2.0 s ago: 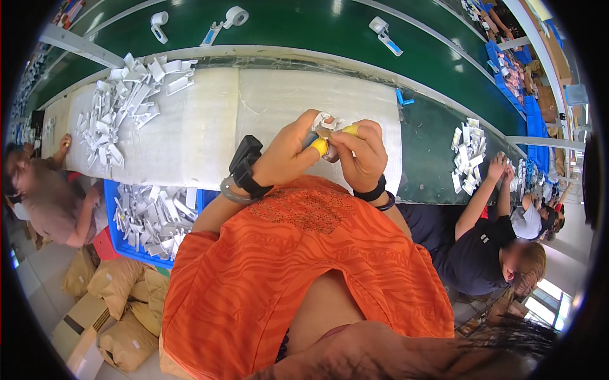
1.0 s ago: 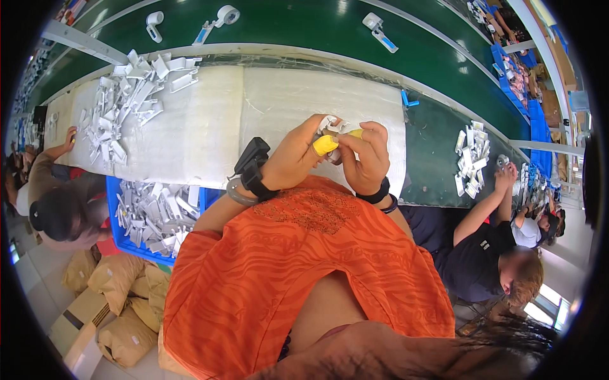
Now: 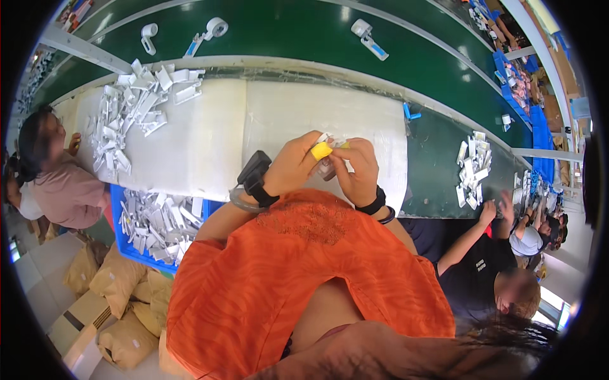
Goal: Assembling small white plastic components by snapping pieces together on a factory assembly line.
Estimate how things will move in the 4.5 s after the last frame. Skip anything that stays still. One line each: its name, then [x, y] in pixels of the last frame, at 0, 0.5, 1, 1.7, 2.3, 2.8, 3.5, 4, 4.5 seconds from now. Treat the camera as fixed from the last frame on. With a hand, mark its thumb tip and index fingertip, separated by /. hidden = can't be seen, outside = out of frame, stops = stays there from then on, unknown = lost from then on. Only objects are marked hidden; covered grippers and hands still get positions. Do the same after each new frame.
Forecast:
white handheld fan body with blue battery: [326, 154] outside [195, 38] stops
white handheld fan body with blue battery: [366, 37] [366, 37] [359, 38] [316, 90] [320, 159] [321, 140] [312, 153] [319, 155] [318, 156]
left hand: [323, 146]/[332, 145] [277, 37]/[286, 41] [269, 65]/[269, 59] [330, 104]/[332, 104] [314, 156]/[317, 149] [320, 135]/[330, 127] [313, 156]/[320, 135] [313, 168]/[327, 141] [317, 169]/[328, 143]
right hand: [335, 156]/[337, 151] [361, 76]/[365, 69] [364, 59]/[373, 52] [333, 123]/[339, 114] [333, 165]/[322, 165] [346, 144]/[347, 140] [333, 155]/[335, 149] [331, 160]/[334, 155] [328, 160]/[333, 154]

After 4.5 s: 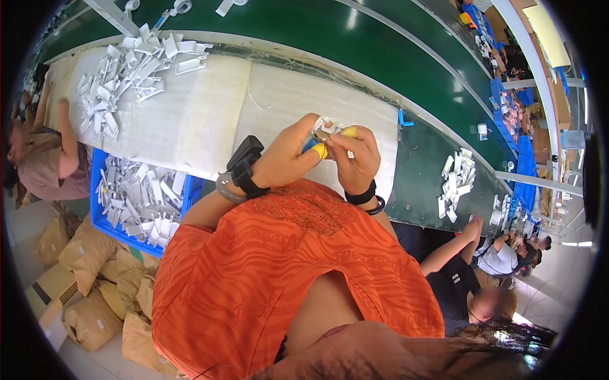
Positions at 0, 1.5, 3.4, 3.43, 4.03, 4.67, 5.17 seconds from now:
white handheld fan body with blue battery: [323, 135] [324, 140] [325, 146] [325, 146] [323, 150] [304, 111] [275, 3]
left hand: [317, 151]/[331, 126] [324, 146]/[335, 130] [324, 150]/[335, 134] [323, 150]/[334, 134] [316, 155]/[329, 145] [297, 92]/[304, 95] [252, 35]/[236, 32]
right hand: [328, 144]/[334, 138] [332, 150]/[334, 144] [331, 152]/[334, 146] [331, 152]/[333, 146] [329, 155]/[331, 150] [327, 143]/[332, 133] [398, 135]/[401, 130]

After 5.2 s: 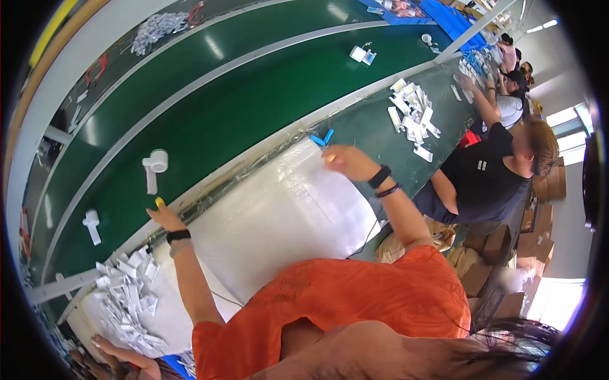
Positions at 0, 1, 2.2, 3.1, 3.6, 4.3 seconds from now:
white handheld fan body with blue battery: [363, 55] [351, 61] [336, 265] [293, 298] [298, 300] [301, 293]
left hand: [158, 200]/[148, 206] [198, 206]/[182, 196] [296, 254]/[287, 224] [277, 261]/[283, 246] [290, 279]/[291, 254] [297, 280]/[299, 257]
right hand: [328, 167]/[326, 158] [344, 58]/[347, 59] [312, 236]/[301, 249] [310, 256]/[305, 253] [307, 269]/[309, 268] [309, 267]/[309, 267]

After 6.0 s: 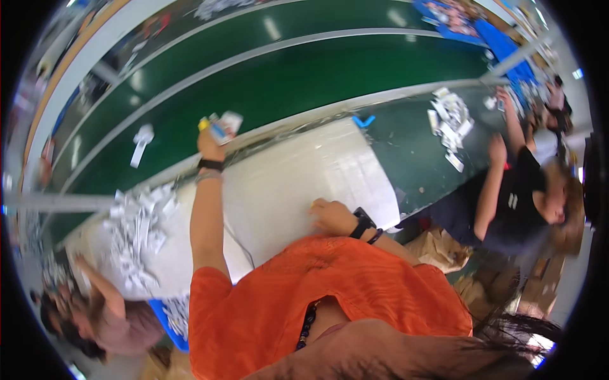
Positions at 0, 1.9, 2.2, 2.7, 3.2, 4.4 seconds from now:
white handheld fan body with blue battery: [224, 127] [189, 106] stops
left hand: [217, 128]/[218, 123] outside unknown

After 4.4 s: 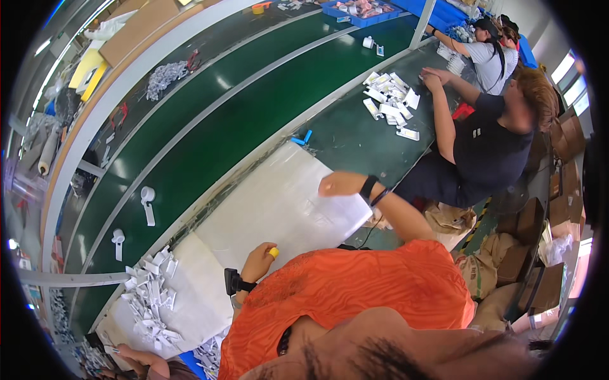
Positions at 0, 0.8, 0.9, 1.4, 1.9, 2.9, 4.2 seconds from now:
white handheld fan body with blue battery: [373, 45] [373, 45] [373, 45] [368, 47] [360, 47] [297, 130] [313, 199]
left hand: [273, 253]/[273, 246] [290, 233]/[291, 230] [286, 224]/[288, 224] [284, 215]/[288, 218] [285, 211]/[291, 214] [302, 142]/[309, 146] [300, 197]/[303, 189]
right hand: [321, 198]/[321, 197] [365, 68]/[368, 68] [369, 66]/[372, 64] [366, 61]/[373, 58] [357, 64]/[363, 63] [311, 143]/[305, 127] [325, 203]/[320, 206]

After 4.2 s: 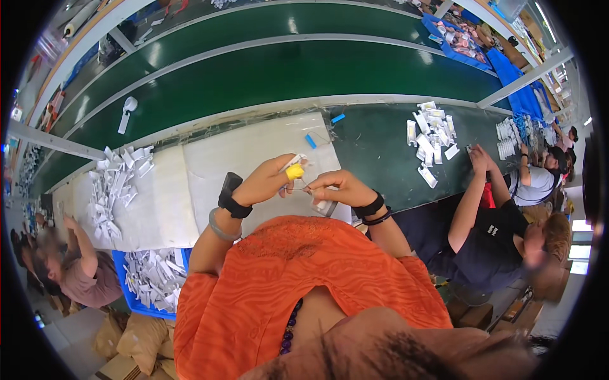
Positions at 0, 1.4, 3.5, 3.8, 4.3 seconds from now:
white handheld fan body with blue battery: [306, 182] [299, 166] [173, 111] stops
left hand: [296, 172]/[304, 166] [294, 178]/[297, 159] [186, 132]/[194, 128] [165, 137]/[170, 130] unknown
right hand: [316, 192]/[310, 192] [303, 171]/[303, 165] [311, 155]/[313, 168] [315, 154]/[316, 168] [320, 149]/[322, 163]

